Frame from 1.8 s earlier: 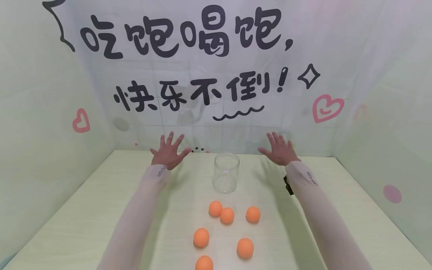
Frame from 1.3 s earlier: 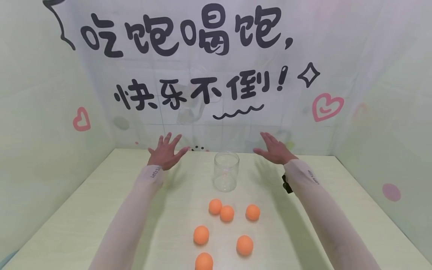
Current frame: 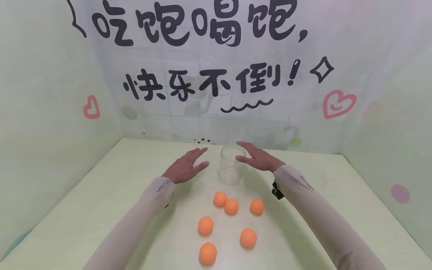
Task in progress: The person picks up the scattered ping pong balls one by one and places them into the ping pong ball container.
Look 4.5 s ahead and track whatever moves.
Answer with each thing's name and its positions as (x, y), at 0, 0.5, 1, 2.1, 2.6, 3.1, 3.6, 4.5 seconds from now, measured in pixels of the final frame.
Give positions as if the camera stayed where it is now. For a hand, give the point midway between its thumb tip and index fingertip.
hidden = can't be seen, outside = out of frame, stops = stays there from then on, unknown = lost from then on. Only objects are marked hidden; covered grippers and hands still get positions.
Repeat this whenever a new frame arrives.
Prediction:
orange ping pong ball: (220, 199) (220, 199) (220, 199) (220, 199) (223, 199) (220, 194) (220, 176) (224, 146)
left hand: (201, 156) (214, 168) (220, 178) (222, 195) (221, 200) (218, 194) (218, 177) (221, 148)

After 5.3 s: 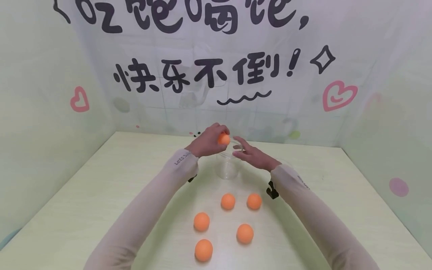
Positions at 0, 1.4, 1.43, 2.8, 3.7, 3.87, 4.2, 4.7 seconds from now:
orange ping pong ball: (224, 139) (227, 143) (227, 143) (233, 167) stops
left hand: (221, 141) (224, 144) (224, 144) (221, 145) (223, 161) (220, 167) (217, 181) (213, 199)

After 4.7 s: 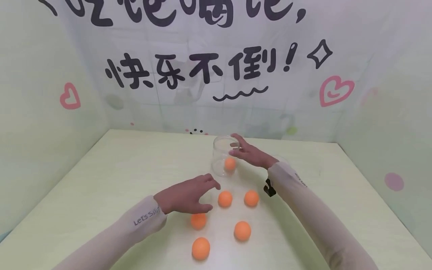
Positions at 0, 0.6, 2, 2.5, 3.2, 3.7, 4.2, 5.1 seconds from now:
orange ping pong ball: (198, 220) (198, 220) (201, 221) (205, 214) (217, 153) (218, 138) (226, 136) (227, 140)
left hand: (209, 198) (207, 210) (198, 224) (204, 215) (216, 154) (217, 139) (224, 138) (226, 142)

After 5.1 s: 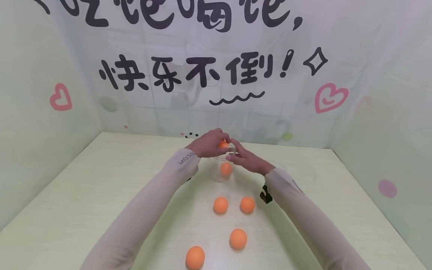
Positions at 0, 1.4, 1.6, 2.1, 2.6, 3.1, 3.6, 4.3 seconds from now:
orange ping pong ball: (223, 144) (215, 167) stops
left hand: (223, 146) (222, 150) (222, 150) (218, 150) (211, 152) (209, 165) (205, 197) (203, 253)

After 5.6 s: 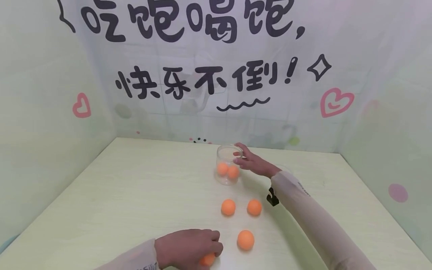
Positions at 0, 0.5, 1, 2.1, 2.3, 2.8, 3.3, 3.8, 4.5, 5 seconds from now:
orange ping pong ball: (207, 258) (205, 242) (200, 214) (205, 167) (206, 163) (207, 154) (212, 149) (226, 148) (229, 151) (229, 152)
left hand: (203, 260) (201, 247) (198, 216) (204, 170) (205, 165) (206, 157) (212, 150) (226, 151) (229, 154) (229, 155)

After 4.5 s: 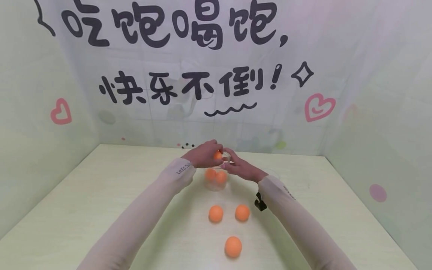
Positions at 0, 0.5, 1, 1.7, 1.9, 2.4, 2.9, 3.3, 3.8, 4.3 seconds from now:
orange ping pong ball: (217, 156) (217, 157) (215, 178) stops
left hand: (217, 158) (216, 160) (216, 160) (211, 157) (208, 156) (203, 154) (208, 156) (210, 158) stops

